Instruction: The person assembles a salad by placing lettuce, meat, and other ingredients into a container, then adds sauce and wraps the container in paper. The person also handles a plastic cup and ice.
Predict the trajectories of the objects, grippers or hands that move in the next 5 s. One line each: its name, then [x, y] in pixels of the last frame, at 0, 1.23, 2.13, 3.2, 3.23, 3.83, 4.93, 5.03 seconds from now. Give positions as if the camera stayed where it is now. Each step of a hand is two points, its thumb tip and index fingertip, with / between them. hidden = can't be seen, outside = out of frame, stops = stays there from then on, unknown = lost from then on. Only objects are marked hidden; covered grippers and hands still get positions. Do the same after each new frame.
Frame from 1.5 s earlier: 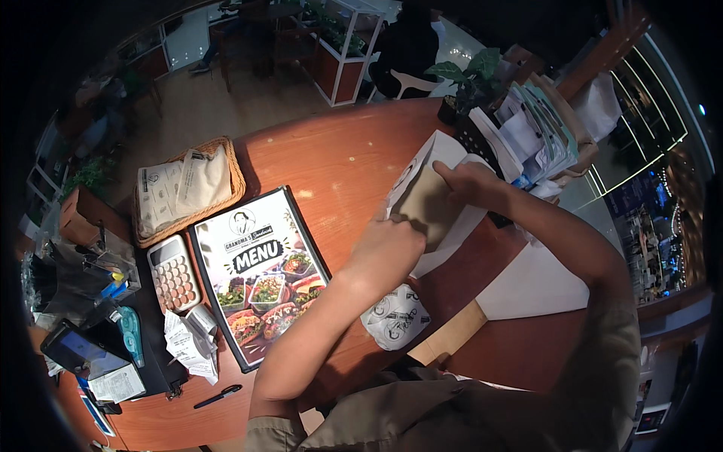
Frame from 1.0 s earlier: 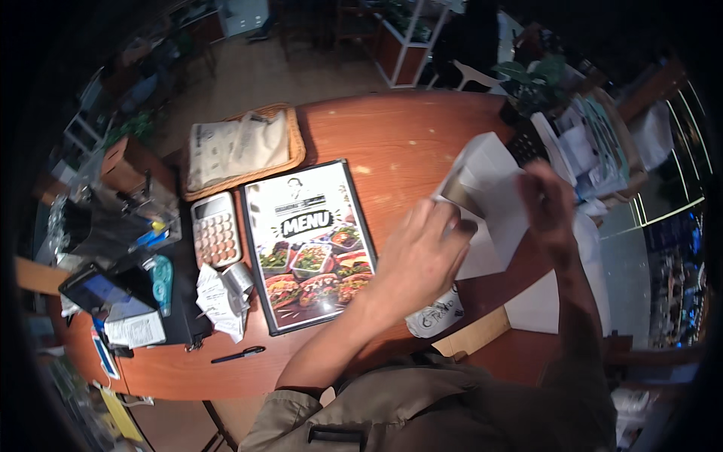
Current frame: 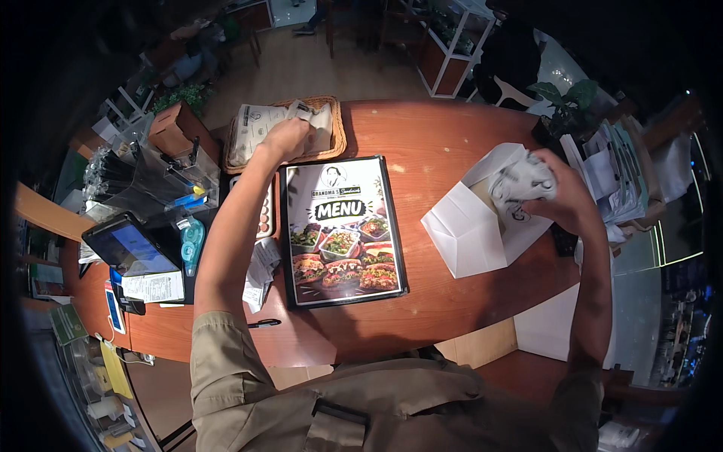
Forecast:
white paper bag: [483, 217] [483, 217] [494, 120] hidden hidden hidden hidden hidden
paper-wrapped sandwich: [523, 184] [525, 228] hidden hidden hidden hidden hidden hidden
printed beige napkin: [310, 122] [538, 174] hidden hidden hidden hidden hidden hidden
left hand: [301, 140]/[310, 140] [497, 221]/[490, 155] [473, 150]/[454, 128] outside outside outside outside outside
right hand: [526, 214]/[524, 172] [558, 165]/[555, 154] [532, 287]/[528, 287] [319, 392]/[324, 392] [315, 393]/[319, 392] outside outside outside

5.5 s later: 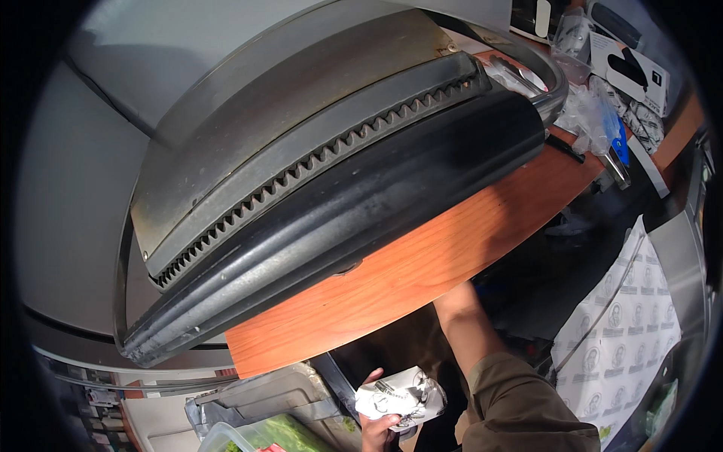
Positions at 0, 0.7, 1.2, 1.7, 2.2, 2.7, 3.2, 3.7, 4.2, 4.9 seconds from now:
paper-wrapped sandwich: [399, 398] [373, 435] hidden hidden hidden hidden hidden hidden hidden hidden
left hand: [398, 417]/[378, 371] [346, 448]/[383, 402] unknown
right hand: [398, 199]/[399, 196] [465, 408]/[446, 405] unknown

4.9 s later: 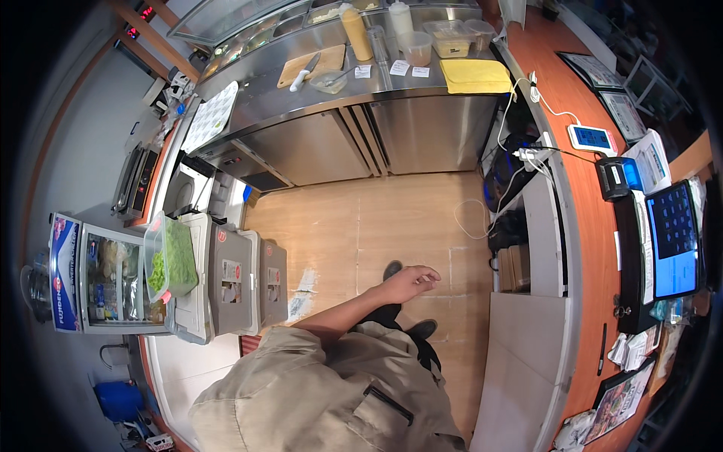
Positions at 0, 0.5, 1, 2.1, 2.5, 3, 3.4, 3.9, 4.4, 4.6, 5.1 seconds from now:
clear plastic cup: hidden hidden hidden outside hidden outside [374, 399] [374, 407] [386, 405] stops
white cooler lid: [365, 428] [365, 428] [365, 428] [365, 428] [365, 428] [365, 428] [362, 431] [352, 441] [352, 441] [351, 429] [352, 442]
left hand: [434, 285]/[438, 279] [374, 261]/[370, 261] [314, 241]/[312, 244] outside unknown
right hand: outside [478, 385]/[474, 381] [464, 241]/[460, 252] [314, 283]/[316, 280] [286, 338]/[288, 338] [323, 413]/[328, 410] [356, 425]/[359, 424] [370, 420]/[373, 422] [371, 409]/[367, 411] [371, 407]/[370, 412] [364, 414]/[362, 413]

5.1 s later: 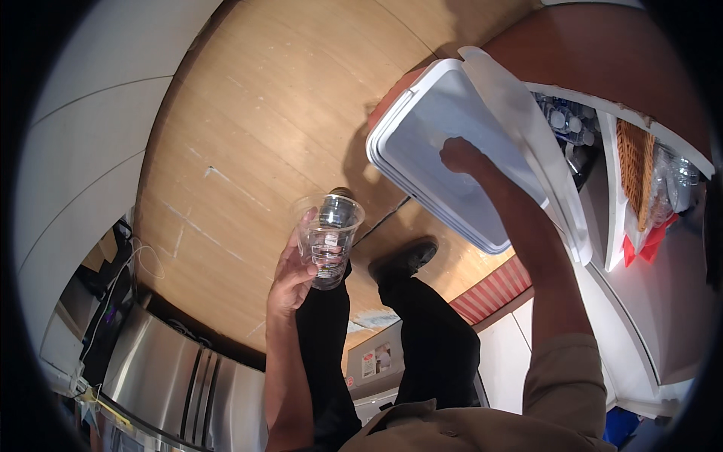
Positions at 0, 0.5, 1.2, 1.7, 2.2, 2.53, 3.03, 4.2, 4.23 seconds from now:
clear plastic cup: [329, 238] [330, 238] [364, 159] [442, 169] [444, 192] [474, 435] hidden outside outside
white cooler lid: [529, 147] [529, 147] [497, 146] [528, 140] [545, 141] [486, 166] [486, 166] hidden hidden
translucent ice scoop: [452, 127] [438, 129] [409, 140] [466, 162] [518, 183] hidden hidden hidden hidden
left hand: [316, 271]/[311, 216] [320, 268]/[313, 213] [336, 190]/[346, 121] [397, 158]/[441, 123] [403, 190]/[392, 139] [402, 328]/[430, 314] [609, 425]/[643, 415] outside outside
right hand: [446, 157]/[450, 158] [426, 152]/[431, 150] [439, 146]/[430, 130] [499, 179]/[483, 155] [556, 222]/[561, 204] [407, 300]/[413, 280] [526, 442]/[526, 438] outside outside

